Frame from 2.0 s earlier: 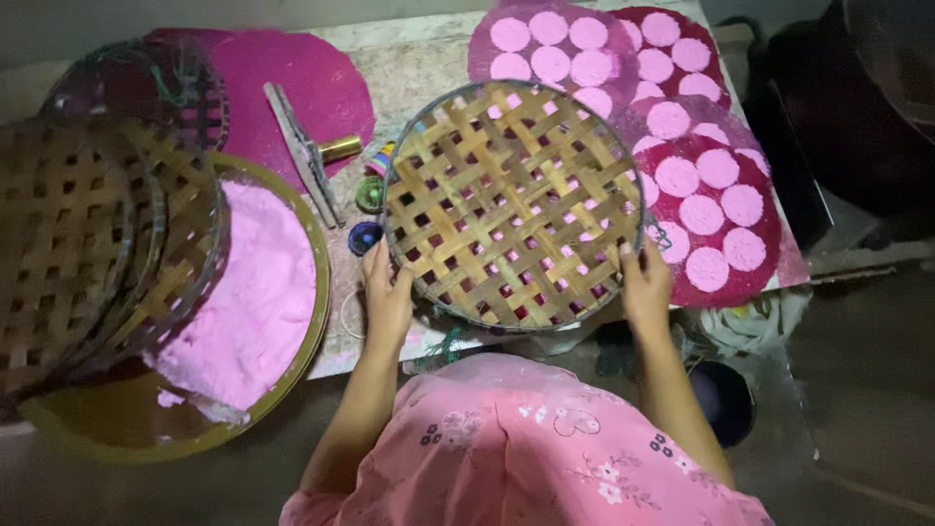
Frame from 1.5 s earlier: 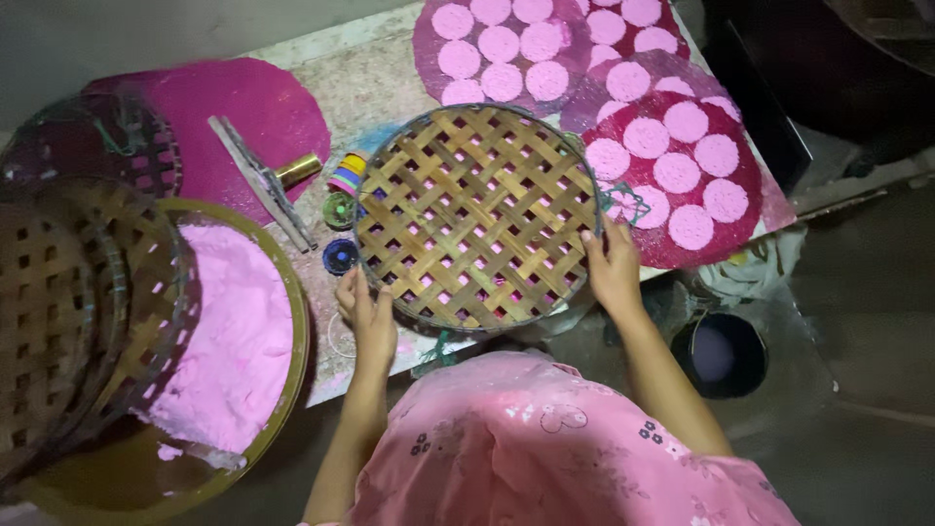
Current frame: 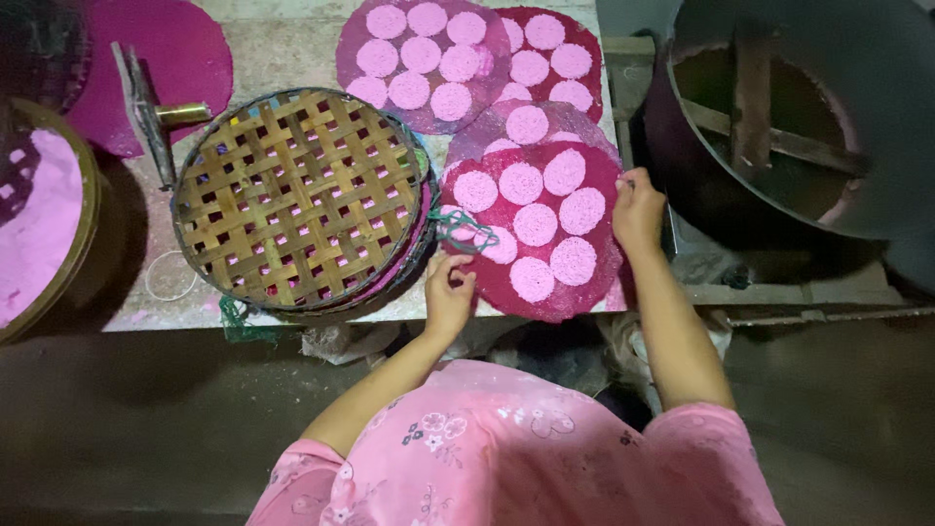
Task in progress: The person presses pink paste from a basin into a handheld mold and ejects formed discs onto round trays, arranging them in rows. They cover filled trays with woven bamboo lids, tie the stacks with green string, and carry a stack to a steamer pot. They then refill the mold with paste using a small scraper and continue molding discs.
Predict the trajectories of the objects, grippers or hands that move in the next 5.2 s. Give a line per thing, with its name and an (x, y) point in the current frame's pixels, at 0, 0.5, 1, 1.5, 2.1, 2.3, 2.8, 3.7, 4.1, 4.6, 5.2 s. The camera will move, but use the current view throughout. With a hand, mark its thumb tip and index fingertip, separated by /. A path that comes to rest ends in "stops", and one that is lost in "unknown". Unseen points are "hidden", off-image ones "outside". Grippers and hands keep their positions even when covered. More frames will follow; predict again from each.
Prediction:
dark red mesh mat with pink discs: (535, 229) (687, 303) (520, 185) (263, 172) (251, 184) stops
small blue plastic cup: (168, 198) (168, 198) (168, 198) (168, 198) (168, 198) (181, 180) (172, 199) (149, 247) (185, 247) (169, 241) (169, 241)
small olive green plastic cup: (157, 152) (157, 152) (157, 152) (157, 152) (157, 152) (157, 152) (153, 172) (148, 237) (228, 97) (284, 75) (385, 192)
small maroon plastic cup: hidden hidden hidden hidden hidden hidden hidden (151, 242) (227, 106) (222, 92) (222, 92)
left hand: (475, 274)/(471, 259) (557, 285)/(565, 261) (372, 161)/(381, 129) (184, 207)/(178, 181) (157, 223)/(128, 191) (185, 186)/(143, 145) (195, 184)/(146, 148) (190, 269)/(98, 197) (211, 269)/(166, 216) (136, 280)/(82, 235) outside
right hand: (621, 179)/(624, 179) (786, 218)/(794, 219) (675, 109)/(675, 113) (380, 97)/(382, 98) (428, 145)/(429, 141) (434, 167)/(433, 164) (499, 212)/(494, 206) (185, 229)/(189, 219) (245, 86)/(253, 90) (310, 70)/(306, 69) (413, 179)/(415, 156)

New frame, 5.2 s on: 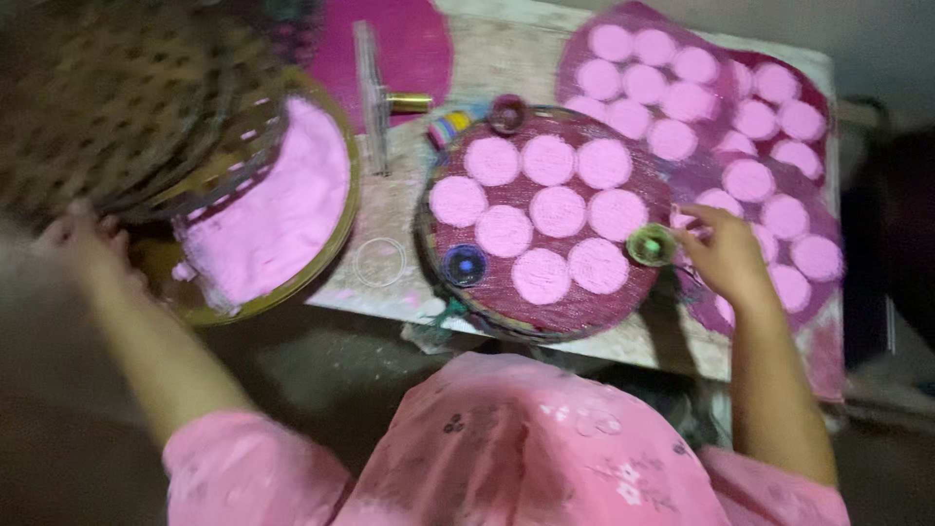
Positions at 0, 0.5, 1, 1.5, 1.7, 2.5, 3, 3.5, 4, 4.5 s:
round woven bamboo tray: (85, 95) (82, 96) (509, 123) (530, 204) (527, 213) (542, 223) stops
purple mesh mat with pink discs: (770, 237) (770, 237) (770, 237) (770, 237) (770, 237) (770, 237) (774, 259) (806, 256) (756, 165) (553, 203)
left hand: (69, 190)/(61, 208) (30, 169)/(2, 204) (357, 195)/(348, 147) (410, 234)/(398, 203) (410, 238)/(389, 209) (747, 222)/(754, 202) (713, 186)/(688, 167) (747, 177)/(744, 167) (661, 78)/(646, 69) (434, 191)/(425, 182)
right hand: (680, 235)/(683, 210) (671, 198)/(675, 179) (716, 140)/(689, 117) (665, 194)/(666, 181) (656, 196)/(657, 181) (835, 302)/(857, 297) (848, 289)/(852, 295) (924, 248)/(927, 250) (898, 114)/(901, 112) (665, 139)/(668, 135)

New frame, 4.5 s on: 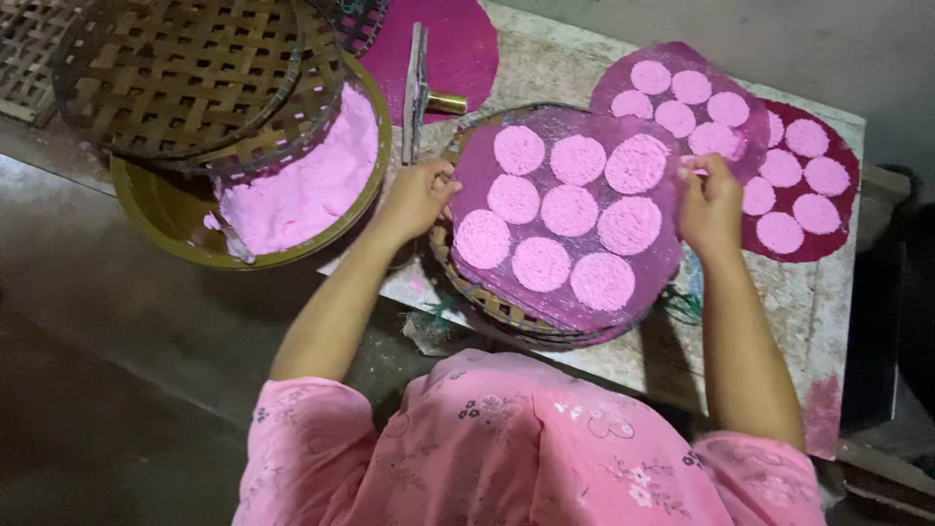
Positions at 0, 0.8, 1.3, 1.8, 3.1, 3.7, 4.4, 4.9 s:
small blue plastic cup: (480, 127) (480, 127) (483, 130) (445, 116) (411, 218) (436, 171) stops
small light green plastic cup: hidden hidden hidden (432, 118) (416, 211) (465, 161) (551, 310) (554, 295)
small pink plastic cup: (470, 131) (470, 131) (449, 129) (427, 127) (434, 205) (480, 154) (565, 302) (634, 144)
small orange plastic cup: hidden hidden hidden hidden (399, 223) (409, 249) (417, 279) (412, 277)
small yellow plastic cup: (490, 122) (490, 122) (491, 124) (455, 106) (398, 228) hidden hidden hidden
left hand: (457, 189)/(451, 179) (425, 140)/(423, 117) (478, 124)/(483, 94) (426, 114)/(442, 107) (421, 249)/(401, 184) (418, 271)/(402, 223) (424, 289)/(407, 249) (411, 289)/(405, 259)
right hand: (683, 172)/(687, 169) (752, 234)/(753, 237) (763, 311)/(762, 316) (701, 239)/(702, 236) (438, 193)/(430, 191) (479, 150)/(473, 152) (569, 291)/(565, 280) (654, 131)/(652, 124)

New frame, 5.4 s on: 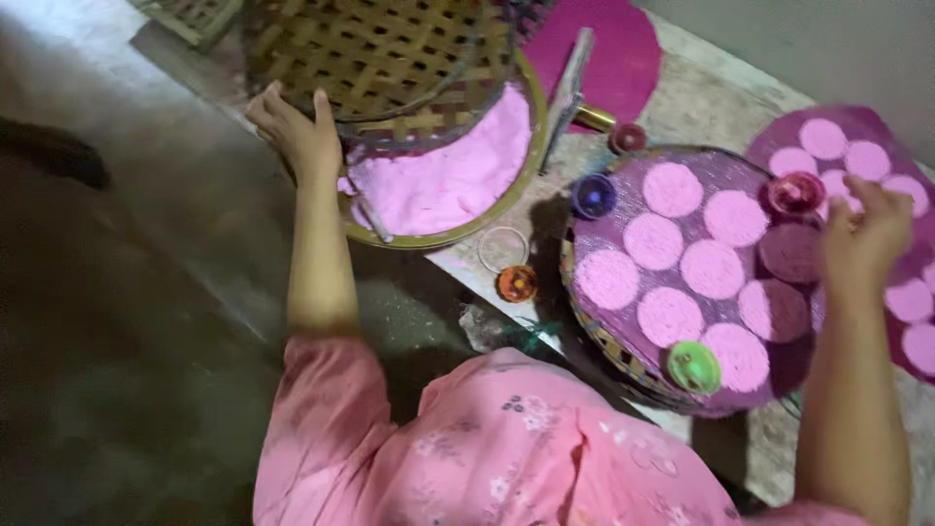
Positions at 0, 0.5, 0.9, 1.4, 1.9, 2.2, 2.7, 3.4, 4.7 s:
round woven bamboo tray: (365, 41) (358, 6) (711, 221) (695, 275) (725, 278) stops
purple mesh mat with pink discs: (836, 183) (836, 183) (836, 183) (836, 183) (836, 183) (836, 183) (856, 199) (848, 200) (784, 218)
left hand: (319, 83)/(268, 70) (260, 34)/(239, 15) (550, 172)/(548, 134) (558, 237)/(560, 204) (659, 215)/(671, 179) (897, 174)/(904, 153) (811, 182)/(794, 173) (775, 180)/(766, 168) unknown
right hand: (839, 212)/(846, 191) (881, 247)/(882, 226) outside (851, 355)/(888, 330) outside outside outside outside outside

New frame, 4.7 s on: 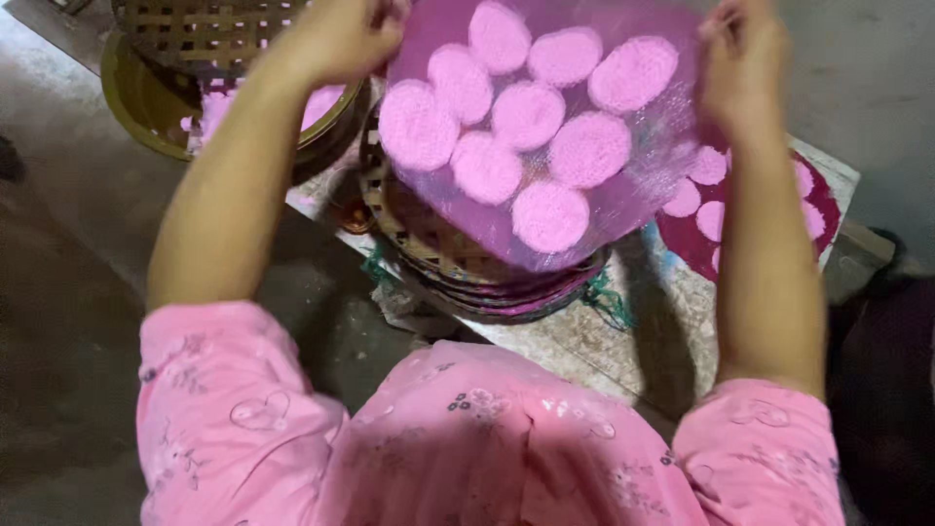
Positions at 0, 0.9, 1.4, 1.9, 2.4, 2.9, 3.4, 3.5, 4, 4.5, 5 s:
purple mesh mat with pink discs: (533, 120) (500, 178) (499, 172) (500, 166) (498, 176) stops
small maroon plastic cup: hidden hidden hidden hidden (464, 81) (464, 81) (464, 81) (470, 81) (409, 121) (328, 175) (477, 58)
small orange plastic cup: (355, 218) (355, 218) (355, 218) (355, 218) (347, 203) (369, 102) hidden hidden hidden hidden hidden
small yellow plastic cup: hidden hidden hidden hidden hidden (434, 128) (464, 107) (454, 117) (401, 170) (336, 234) (358, 184)
right hand: (722, 30)/(720, 22) (644, 230)/(632, 225) (639, 227)/(638, 226) (637, 218)/(638, 221) (654, 232)/(659, 226) (659, 255)/(660, 256) (672, 342)/(673, 348) (675, 356)/(676, 360) (708, 347)/(708, 350) (297, 153)/(278, 104) (466, 70)/(460, 60)

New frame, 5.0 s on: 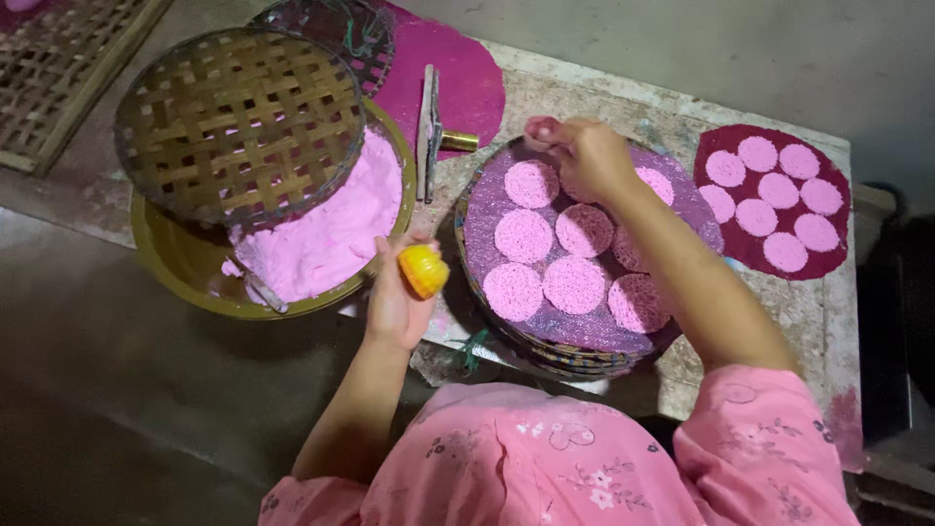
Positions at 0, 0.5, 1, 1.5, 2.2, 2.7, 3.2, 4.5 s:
round woven bamboo tray: (241, 127) (241, 127) (241, 127) (241, 127) (255, 117) (641, 178) (584, 234) (585, 235)
dark red mesh mat with pink discs: (773, 199) (773, 199) (773, 199) (773, 199) (773, 199) (773, 199) (773, 199) (770, 238)
small orange plastic cup: hidden (514, 248) (573, 327) (702, 223) (701, 209) (701, 209) hidden hidden
small yellow plastic cup: (424, 270) (521, 245) (538, 324) (557, 337) (570, 313) hidden hidden hidden
left hand: (378, 239)/(421, 233) (532, 278)/(510, 205) (571, 356)/(564, 279) (566, 373)/(593, 306) (217, 177)/(212, 172) (461, 225)/(456, 177) (460, 242)/(448, 210) (871, 295)/(902, 262)
right hand: (549, 151)/(541, 143) (575, 158)/(561, 146) (591, 303)/(588, 289) (728, 217)/(727, 207) (751, 224)/(752, 209) (812, 255)/(798, 216) (692, 283)/(701, 260) (818, 297)/(824, 311)

